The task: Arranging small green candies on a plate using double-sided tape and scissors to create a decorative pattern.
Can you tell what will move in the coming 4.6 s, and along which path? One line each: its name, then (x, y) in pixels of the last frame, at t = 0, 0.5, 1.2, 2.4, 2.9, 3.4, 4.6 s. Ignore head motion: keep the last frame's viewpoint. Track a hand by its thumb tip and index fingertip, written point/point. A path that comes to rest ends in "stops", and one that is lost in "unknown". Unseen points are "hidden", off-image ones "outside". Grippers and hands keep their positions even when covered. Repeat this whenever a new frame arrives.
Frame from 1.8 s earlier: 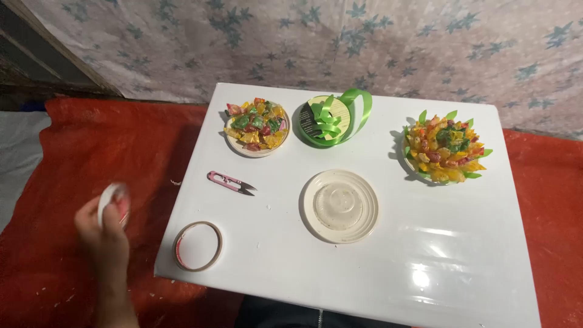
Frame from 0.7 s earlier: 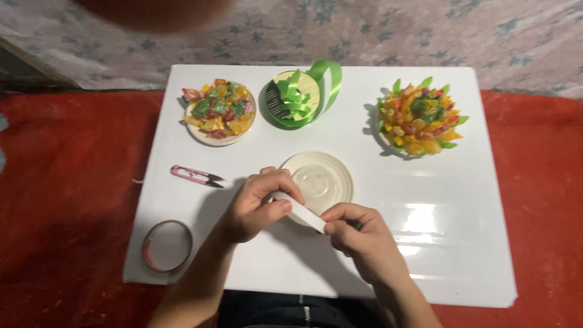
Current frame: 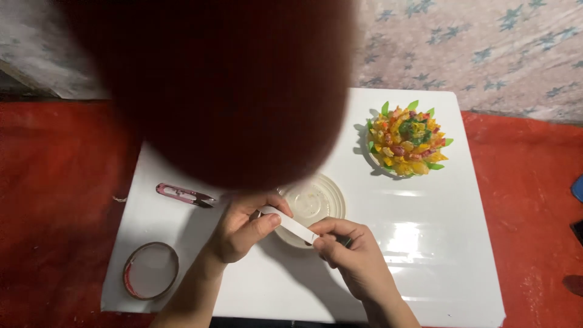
white double-sided tape roll: (288, 226) (296, 229) (285, 227) (281, 210) (292, 213) (298, 208) (284, 227)
pink thread snips: (185, 195) (185, 195) (185, 195) (185, 195) (191, 198) hidden (293, 268)
green wrapped candy: (344, 241) hidden hidden (331, 242) hidden hidden (331, 242)
left hand: (277, 217)/(286, 222) (286, 219)/(294, 219) (273, 219)/(283, 219) (289, 236)/(291, 238) (166, 208)/(193, 184) (252, 273)/(253, 271) (299, 270)/(294, 296)
right hand: (315, 241)/(306, 238) (314, 237)/(312, 242) (311, 240)/(300, 235) (302, 234)/(299, 230) (324, 231)/(315, 237) (326, 235)/(317, 236) (316, 253)/(308, 251)

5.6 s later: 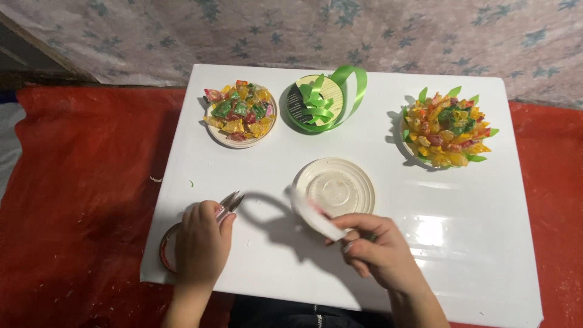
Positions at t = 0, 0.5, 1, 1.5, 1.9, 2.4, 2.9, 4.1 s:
white double-sided tape roll: (318, 215) (292, 238) (293, 254) (242, 215) (188, 155) (201, 167) stops
pink thread snips: (222, 210) (225, 215) (231, 223) stops
green wrapped candy: (351, 244) (347, 249) (341, 251) (342, 240) (342, 231) (333, 216) (319, 214) (338, 202)
left hand: (232, 216)/(219, 216) (283, 262)/(289, 240) (305, 263)/(303, 269) (227, 202)/(232, 197) (205, 162)/(203, 160) (285, 203)/(278, 183) (317, 202)/(300, 181) (325, 218)/(326, 219)
right hand: (343, 249)/(330, 226) (316, 264)/(304, 247) (313, 263)/(299, 251) (309, 243)/(300, 206) (339, 241)/(346, 204) (330, 230)/(341, 196) (343, 226)/(344, 185) (341, 218)/(360, 180)

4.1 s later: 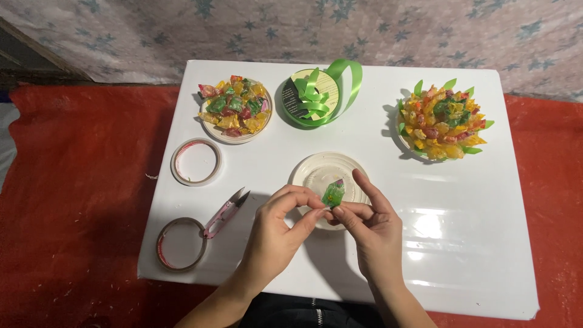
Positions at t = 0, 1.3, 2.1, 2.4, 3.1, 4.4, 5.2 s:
green wrapped candy: (333, 194) (331, 203) (326, 202) (325, 202) (335, 196) (327, 203) (397, 192)
left hand: (320, 211)/(322, 211) (319, 216)/(312, 214) (315, 213)/(307, 207) (314, 216)/(305, 210) (322, 208)/(320, 211) (313, 212)/(312, 220) (253, 267)/(259, 259)
right hand: (337, 210)/(355, 173) (330, 217)/(350, 175) (337, 211)/(350, 171) (337, 219)/(332, 218) (334, 214)/(335, 216) (328, 220)/(329, 221) (400, 204)/(398, 216)

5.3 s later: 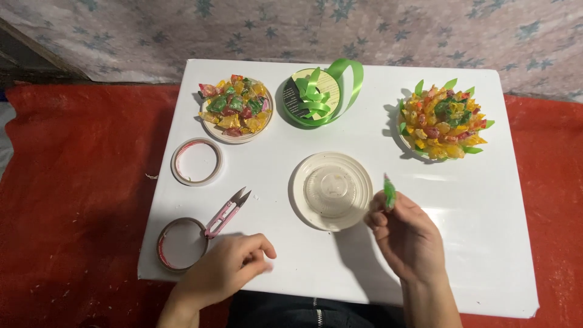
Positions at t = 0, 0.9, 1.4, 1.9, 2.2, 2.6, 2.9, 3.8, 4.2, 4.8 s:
green wrapped candy: (389, 192) (304, 177) (335, 179) (339, 182) (338, 183) (333, 181) (334, 182) (333, 179) (331, 181) (335, 187)
left hand: (270, 265)/(268, 264) (297, 183)/(296, 171) (326, 182)/(327, 174) (329, 182)/(332, 177) (331, 183)/(331, 177) (329, 182)/(330, 177) (330, 181)/(332, 178) (326, 183)/(327, 175) (327, 182)/(327, 179) (328, 185)/(330, 183)
right hand: (392, 204)/(385, 208) (362, 204)/(366, 176) (330, 207)/(342, 167) (329, 206)/(342, 166) (328, 205)/(342, 166) (332, 191)/(343, 166) stops

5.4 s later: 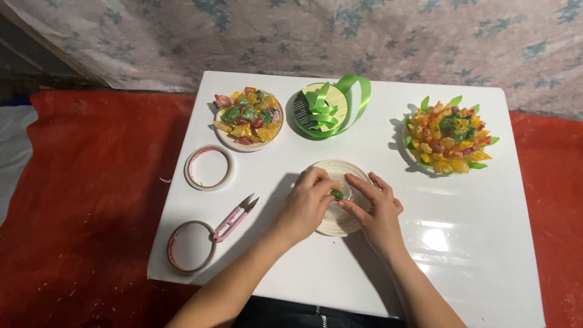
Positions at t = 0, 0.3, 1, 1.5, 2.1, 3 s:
left hand: (331, 196)/(336, 189) (330, 199)/(336, 180) (330, 198)/(337, 177) (329, 249)/(311, 177) (318, 229)/(315, 158) (318, 256)/(313, 219)
right hand: (336, 201)/(348, 177) (337, 202)/(347, 177) (338, 198)/(346, 176) (335, 219)/(349, 176) (329, 213)/(351, 169) (442, 252)/(440, 228)

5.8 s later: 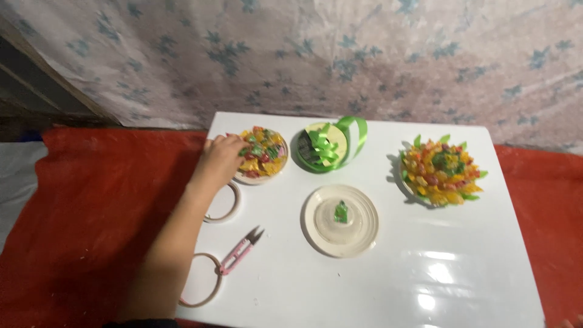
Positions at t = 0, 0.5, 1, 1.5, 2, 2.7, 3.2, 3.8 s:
green wrapped candy: hidden (240, 151) (262, 153) (322, 222) (327, 224) (308, 253) (351, 206) (353, 211)
left hand: (243, 161)/(248, 147) (241, 157)/(246, 148) (268, 162)/(265, 146) (325, 228)/(323, 209) (325, 228)/(312, 245) (299, 258)/(286, 268) (239, 242)/(245, 229) (198, 282)/(198, 262)

